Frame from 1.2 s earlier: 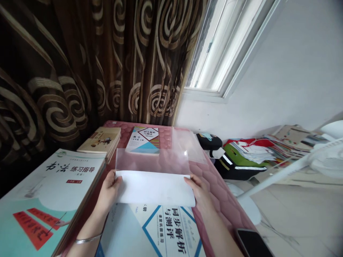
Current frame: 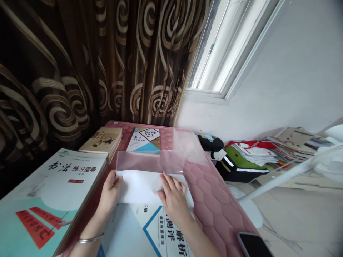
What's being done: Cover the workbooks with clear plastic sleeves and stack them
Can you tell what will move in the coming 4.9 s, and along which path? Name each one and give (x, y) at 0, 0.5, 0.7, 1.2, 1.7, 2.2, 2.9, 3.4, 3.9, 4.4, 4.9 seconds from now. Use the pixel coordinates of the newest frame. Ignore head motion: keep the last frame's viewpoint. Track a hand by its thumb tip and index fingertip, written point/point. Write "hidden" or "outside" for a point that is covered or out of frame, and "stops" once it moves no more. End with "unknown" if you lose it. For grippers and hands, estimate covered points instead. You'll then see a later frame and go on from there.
right hand: (160, 190)/(159, 176) (182, 178)/(181, 171) (185, 176)/(183, 170) (185, 177)/(186, 172) (187, 177)/(188, 181) (187, 179)/(188, 181) (187, 177)/(188, 184) stops

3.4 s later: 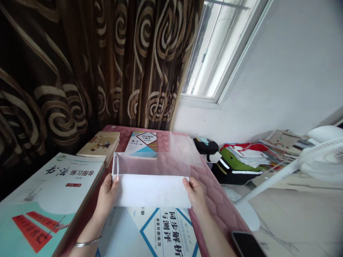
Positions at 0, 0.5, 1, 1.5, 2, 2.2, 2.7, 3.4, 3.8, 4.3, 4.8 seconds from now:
left hand: (120, 177)/(118, 179) (120, 176)/(119, 180) (120, 176)/(118, 181) (119, 176)/(116, 182) (118, 177)/(116, 184) (119, 177)/(117, 183) (120, 176)/(118, 183) (119, 176)/(115, 187) (120, 176)/(116, 186) stops

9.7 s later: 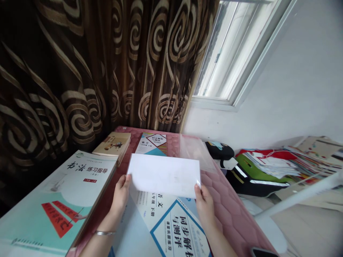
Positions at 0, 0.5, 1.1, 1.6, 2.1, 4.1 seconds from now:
left hand: (131, 174)/(130, 181) (132, 174)/(132, 182) (128, 173)/(130, 173) (134, 186)/(132, 171) (136, 187)/(137, 175) (140, 177)/(136, 175)
right hand: (195, 185)/(194, 192) (194, 186)/(194, 193) (192, 172)/(190, 172) (181, 164)/(183, 165) (163, 171)/(165, 162) (188, 174)/(186, 173)

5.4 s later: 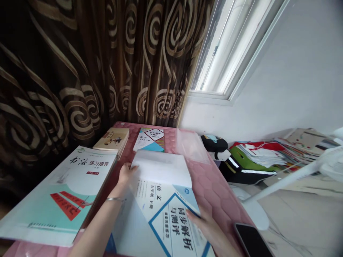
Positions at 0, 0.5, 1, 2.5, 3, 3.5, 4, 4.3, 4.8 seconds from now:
blue and white Chinese workbook: (159, 196) (160, 205) (157, 204) (159, 198) stops
clear plastic book sleeve: (161, 161) (161, 169) (157, 167) stops
left hand: (137, 167)/(133, 167) (132, 178)/(131, 170) (130, 181)/(131, 174) (156, 169)/(155, 159) (142, 164)/(138, 157) (160, 167)/(156, 158) (153, 168)/(152, 159) (156, 166)/(152, 157) (149, 165)/(145, 158)
right hand: (186, 211)/(184, 206) (191, 219)/(194, 205) (155, 182)/(158, 171) (152, 164)/(153, 158) (169, 165)/(174, 159) (169, 165)/(173, 159) (150, 165)/(151, 159) (164, 165)/(168, 159) (169, 165)/(174, 159)

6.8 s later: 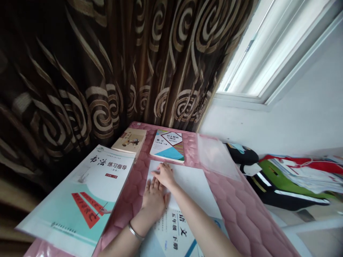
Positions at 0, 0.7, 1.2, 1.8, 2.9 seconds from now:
right hand: (153, 171)/(158, 169) (148, 170)/(153, 166) (149, 162)/(155, 164) (148, 174)/(154, 170) (188, 187)/(185, 177)

